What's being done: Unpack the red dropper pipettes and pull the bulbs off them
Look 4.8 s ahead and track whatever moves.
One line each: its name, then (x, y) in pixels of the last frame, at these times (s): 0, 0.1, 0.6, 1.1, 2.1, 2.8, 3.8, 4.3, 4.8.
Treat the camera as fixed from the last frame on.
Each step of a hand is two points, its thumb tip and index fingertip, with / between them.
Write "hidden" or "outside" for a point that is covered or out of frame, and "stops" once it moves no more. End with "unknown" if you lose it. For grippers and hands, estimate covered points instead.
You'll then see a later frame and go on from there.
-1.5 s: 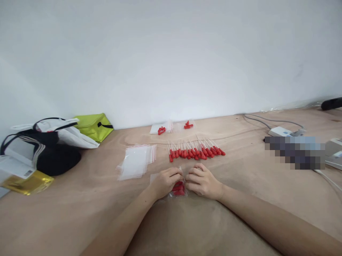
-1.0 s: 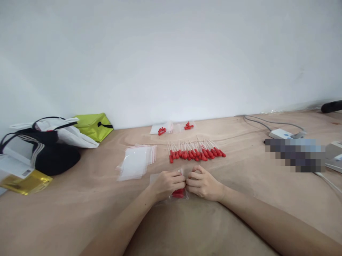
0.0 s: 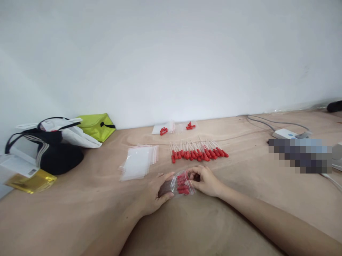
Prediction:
bunch of red droppers: (181, 181) (182, 181) (185, 184) (191, 182) (214, 153) (180, 179) (166, 158) stops
bunch of red droppers: (183, 191) (183, 191) (183, 191) (183, 191) (183, 191) (183, 191) (183, 191) (181, 185) (183, 184)
left hand: (171, 194)/(174, 174) (171, 194)/(174, 174) (171, 192)/(174, 176) (171, 192)/(174, 178) (169, 190)/(172, 177) (181, 168)/(180, 170) (167, 152)/(167, 151) (174, 190)/(178, 176) (176, 186)/(179, 173)
right hand: (187, 182)/(187, 178) (187, 184)/(189, 179) (194, 189)/(186, 182) (197, 186)/(192, 182) (215, 155)/(214, 154) (191, 187)/(181, 182) (196, 175)/(191, 171) (191, 185)/(189, 183) (188, 190)/(181, 186)

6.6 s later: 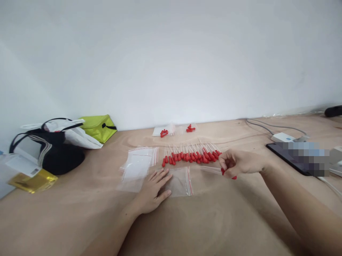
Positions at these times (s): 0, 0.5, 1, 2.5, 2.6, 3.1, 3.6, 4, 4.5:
clear zip bag: (173, 182) (173, 182) (173, 182) (171, 185) (156, 168) (133, 173) (131, 176) stops
bunch of red droppers: (228, 174) (189, 183) (165, 159) hidden hidden hidden hidden hidden hidden
red dropper bulb: hidden hidden hidden (159, 160) (159, 160) (159, 160) (159, 160) (160, 160) (178, 175)
left hand: (170, 191)/(173, 176) (188, 169)/(186, 171) (173, 145)/(171, 147) (164, 178)/(161, 180) (149, 165)/(146, 166) (131, 163)/(131, 160) (167, 164)/(165, 161) (162, 161)/(162, 161) (174, 176)/(175, 176)
right hand: (225, 179)/(226, 172) (186, 184)/(192, 180) (192, 174)/(194, 176) (188, 203)/(179, 185) (188, 201)/(180, 183) (188, 199)/(180, 185) (187, 191)/(181, 181) (190, 183)/(185, 177) (189, 178)/(184, 171)

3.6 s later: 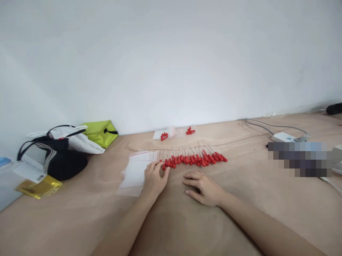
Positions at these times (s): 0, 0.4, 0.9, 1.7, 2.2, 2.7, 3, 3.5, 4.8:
red dropper bulb: (160, 164) (161, 164) (178, 179) (179, 182) (179, 183) (165, 177) (164, 174) (170, 173) (170, 173)
red dropper bulb: (164, 167) (164, 167) (164, 167) (164, 167) (164, 167) (164, 167) (164, 167) (164, 167) (181, 183)
clear glass dropper tube: hidden hidden (186, 177) (187, 182) (187, 183) (190, 175) (195, 171) hidden hidden
left hand: (168, 168)/(165, 164) (163, 165)/(163, 165) (175, 180)/(176, 180) (180, 182)/(183, 187) (178, 182)/(182, 188) (165, 177)/(168, 176) (170, 176)/(165, 178) (166, 172)/(163, 173) (184, 186)/(185, 178)
right hand: (188, 195)/(181, 184) (190, 187)/(185, 181) (190, 181)/(184, 174) (191, 182)/(189, 184) (191, 183)/(190, 185) (199, 178)/(195, 177) (202, 175)/(197, 173) (192, 182)/(191, 171) (191, 183)/(189, 181)

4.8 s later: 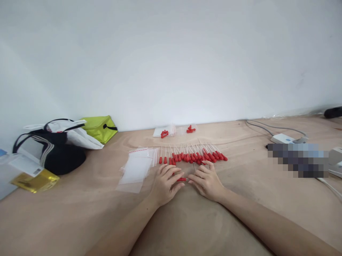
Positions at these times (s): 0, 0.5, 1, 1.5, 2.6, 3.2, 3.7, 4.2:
red dropper bulb: (181, 180) (182, 183) (181, 184) (165, 171) (162, 170) stops
red dropper bulb: (160, 161) (160, 161) (160, 161) (160, 161) (160, 160) (179, 172) (184, 178) (183, 180)
clear glass dropper tube: (188, 179) (188, 183) (188, 183) (193, 170) (195, 178) stops
clear glass dropper tube: hidden hidden hidden hidden hidden (191, 166) (193, 178) (190, 180)
left hand: (183, 183)/(185, 175) (182, 183)/(182, 185) (180, 182)/(181, 186) (164, 174)/(167, 169) (159, 161)/(158, 163) (175, 174)/(176, 173) (182, 180)/(184, 175) (184, 181)/(187, 179)
right hand: (190, 181)/(188, 178) (192, 182)/(190, 182) (193, 182)/(191, 183) (202, 174)/(197, 172) (199, 172)/(199, 165) (195, 180)/(191, 165) (195, 177)/(195, 177) (191, 181)/(189, 180)

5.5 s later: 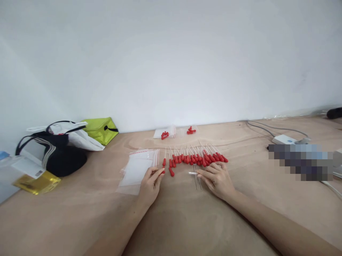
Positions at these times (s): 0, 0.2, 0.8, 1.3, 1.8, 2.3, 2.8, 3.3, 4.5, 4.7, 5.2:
red dropper bulb: (164, 163) (164, 163) (164, 163) (164, 162) (174, 172) (182, 179) (182, 182) (182, 183) (164, 173) (162, 172) hidden
clear glass dropper tube: (194, 174) (193, 167) (187, 177) (181, 185) stops
clear glass dropper tube: hidden hidden hidden hidden (183, 162) (190, 179) (189, 182) (189, 183) (189, 172) (187, 174) (181, 180)
left hand: (161, 174)/(165, 169) (162, 172)/(165, 164) (164, 168)/(162, 166) (164, 162)/(162, 165) (171, 175)/(170, 175) (178, 179)/(178, 177) (182, 182)/(182, 182) (179, 182)/(181, 186) (170, 172)/(167, 172) (169, 170)/(166, 171) (170, 162)/(168, 165)
right hand: (202, 175)/(198, 173) (200, 170)/(194, 167) (188, 183)/(189, 175) (194, 175)/(193, 177) (195, 175)/(193, 162) (190, 179)/(190, 179) (191, 181)/(191, 182) (192, 182)/(192, 183) (187, 179)/(187, 176) (185, 184)/(185, 177) (187, 179)/(187, 174)

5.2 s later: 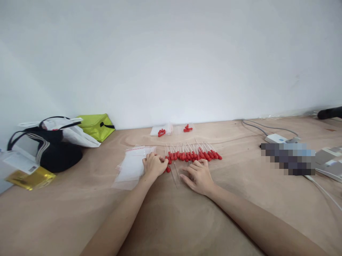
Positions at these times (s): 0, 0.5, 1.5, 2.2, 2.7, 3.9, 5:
red dropper bulb: (166, 159) (164, 167) (175, 179) (174, 181) (151, 164) hidden hidden
red dropper pipette: hidden hidden (169, 159) (169, 159) (169, 159) (165, 161) (175, 176)
clear glass dropper tube: hidden (179, 160) (182, 180) (181, 180) (181, 166) (176, 176) hidden
left hand: (166, 159)/(164, 163) (163, 170)/(163, 172) (176, 180)/(176, 181) (171, 181)/(173, 184) (154, 162)/(155, 157) (171, 162)/(167, 160) (169, 177)/(169, 176)
right hand: (182, 175)/(182, 171) (188, 172)/(188, 158) (185, 178)/(184, 179) (189, 178)/(187, 179) (186, 170)/(181, 166) (186, 172)/(183, 171) (183, 177)/(181, 173)

